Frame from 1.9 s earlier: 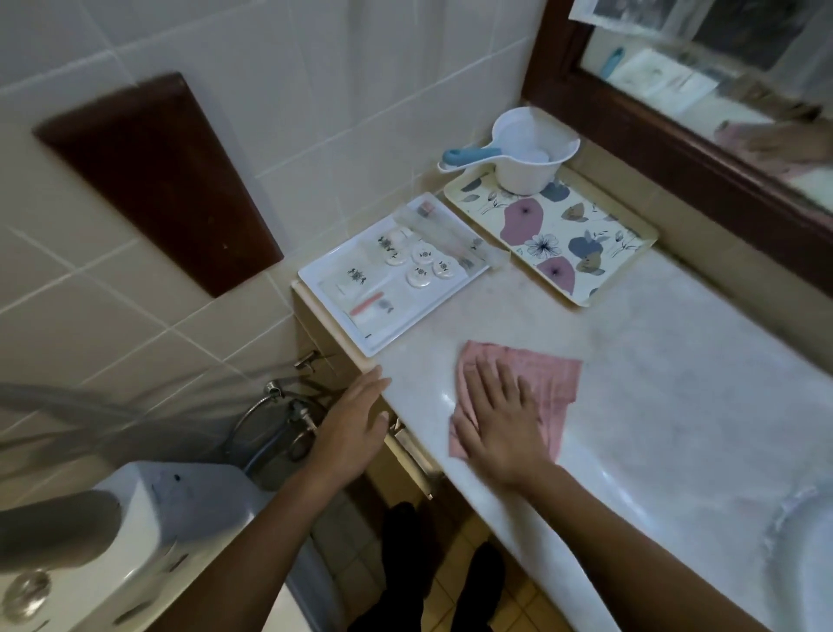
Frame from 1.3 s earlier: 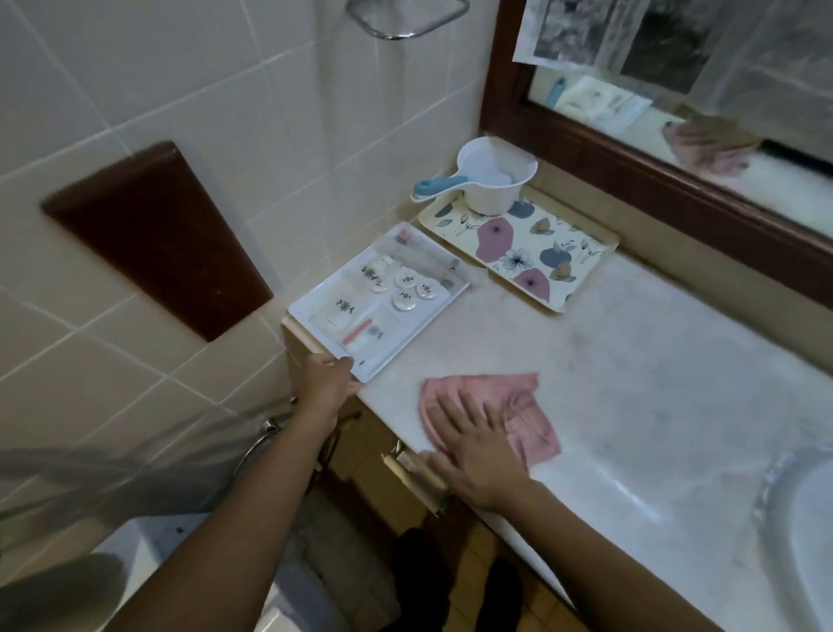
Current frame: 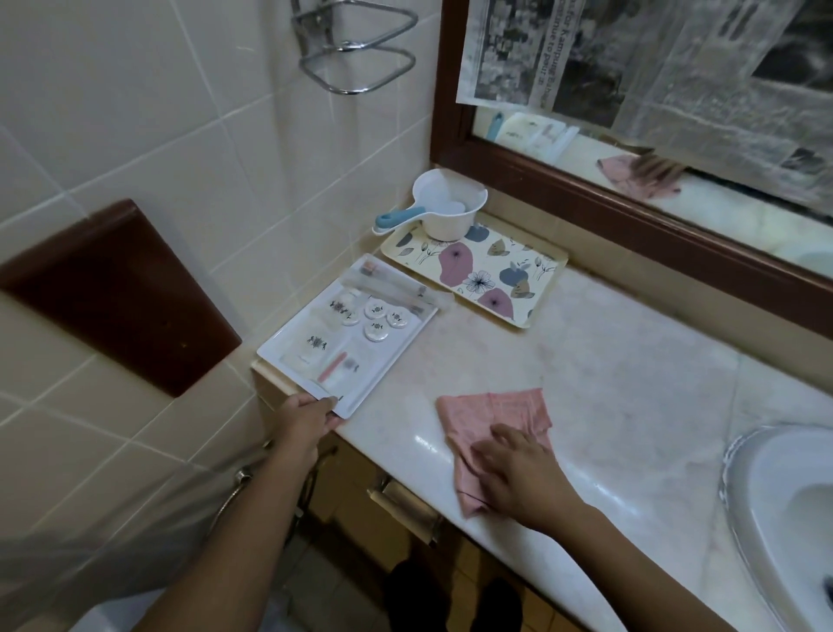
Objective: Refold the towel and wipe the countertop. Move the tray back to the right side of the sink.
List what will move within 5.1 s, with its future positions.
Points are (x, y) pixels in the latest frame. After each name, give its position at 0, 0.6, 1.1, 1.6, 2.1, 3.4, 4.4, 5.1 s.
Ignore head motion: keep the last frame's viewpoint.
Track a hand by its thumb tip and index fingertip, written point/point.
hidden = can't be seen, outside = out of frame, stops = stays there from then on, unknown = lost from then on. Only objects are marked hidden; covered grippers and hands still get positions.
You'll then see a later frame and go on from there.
white toiletry tray: (348, 334) (374, 354) (574, 394) outside outside outside outside outside
left hand: (335, 403)/(324, 401) (324, 417)/(315, 409) (486, 428)/(478, 408) outside outside outside outside outside
right hand: (487, 475)/(477, 452) (551, 359)/(541, 349) (756, 486)/(730, 480) outside outside outside outside outside

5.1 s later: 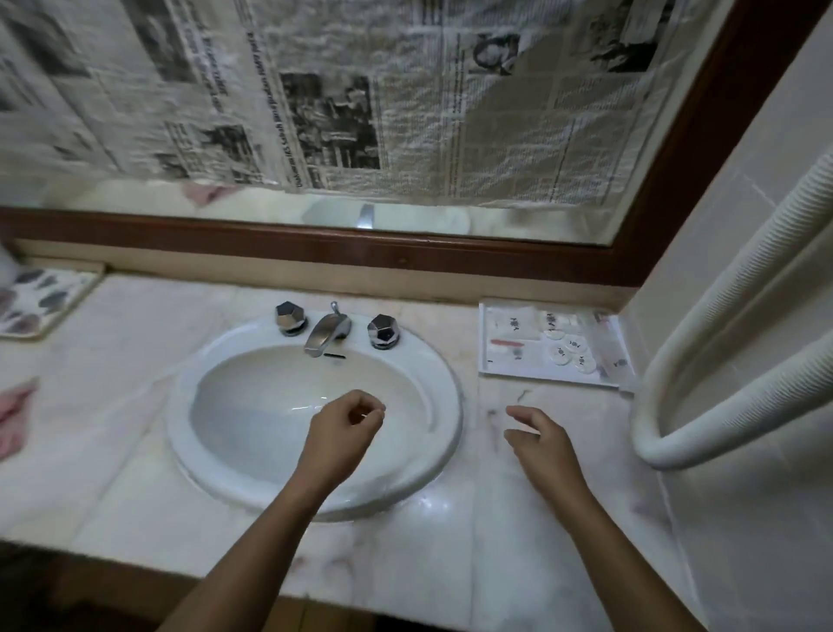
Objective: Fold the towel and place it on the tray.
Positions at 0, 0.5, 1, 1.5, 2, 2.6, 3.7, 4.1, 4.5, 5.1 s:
pink towel: (13, 417) (13, 417) (13, 417) outside outside outside outside (14, 299) (4, 306) (5, 307)
left hand: (379, 412)/(384, 418) (106, 543)/(109, 546) outside outside outside outside outside outside outside outside
right hand: (511, 431)/(506, 410) (291, 481)/(276, 468) outside outside outside outside outside outside outside outside

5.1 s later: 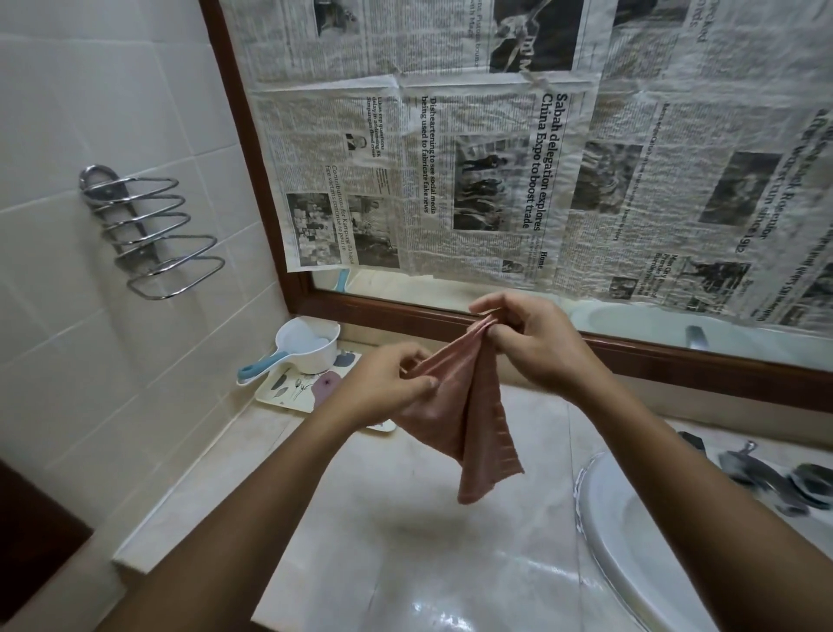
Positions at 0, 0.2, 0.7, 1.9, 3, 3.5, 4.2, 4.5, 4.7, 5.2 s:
pink towel: (466, 410) (480, 410) (450, 414) (453, 435) (457, 424) (422, 426) (383, 420) (367, 430) (359, 425) (326, 427)
left hand: (436, 383)/(438, 371) (412, 385)/(422, 382) (388, 389)/(395, 371) (367, 368)/(375, 367) (403, 405)/(402, 409) (366, 420)/(359, 404) (322, 392)/(319, 393) (356, 391)/(365, 394) (339, 382)/(353, 374) (327, 394)/(338, 385)
right hand: (492, 328)/(472, 313) (511, 326)/(497, 314) (521, 355)/(517, 350) (485, 402)/(477, 397) (506, 400)/(527, 375) (484, 424)/(467, 401) (431, 388)/(435, 394) (372, 411)/(371, 396) (376, 405)/(361, 396) (341, 417)/(344, 407)

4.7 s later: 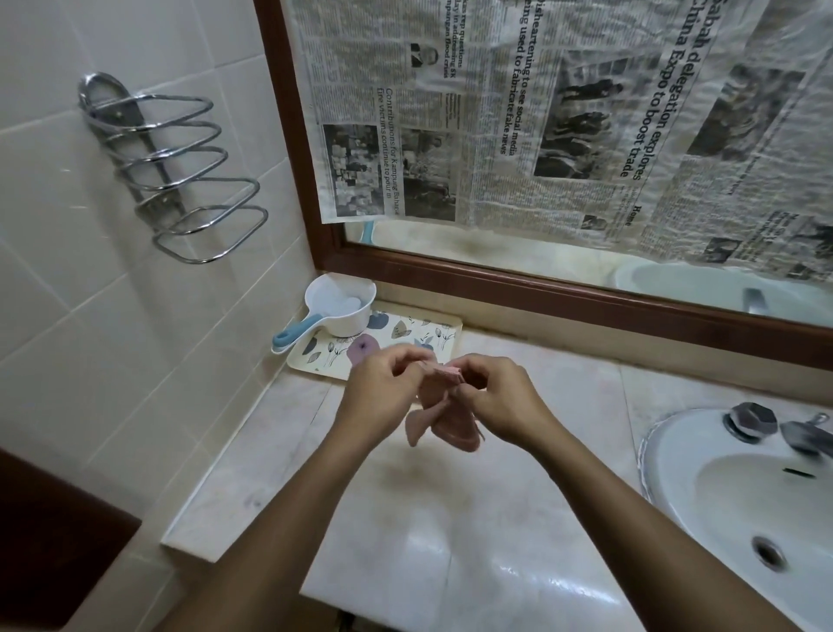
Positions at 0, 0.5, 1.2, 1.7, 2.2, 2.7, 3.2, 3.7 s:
pink towel: (442, 410) (403, 411) (466, 364) (439, 388) (436, 408) (427, 332) (429, 364) (428, 365)
left hand: (421, 363)/(436, 353) (401, 374)/(415, 365) (414, 381)/(410, 351) (426, 374)/(428, 375) (424, 393)/(427, 388) (405, 318)/(414, 313) (400, 389)/(403, 387) (396, 388)/(405, 387)
right hand: (460, 388)/(442, 377) (421, 401)/(422, 389) (483, 342)/(472, 338) (454, 343)/(451, 341) (440, 401)/(443, 374) (451, 321)/(440, 318) (440, 397)/(431, 400) (453, 413)/(430, 398)

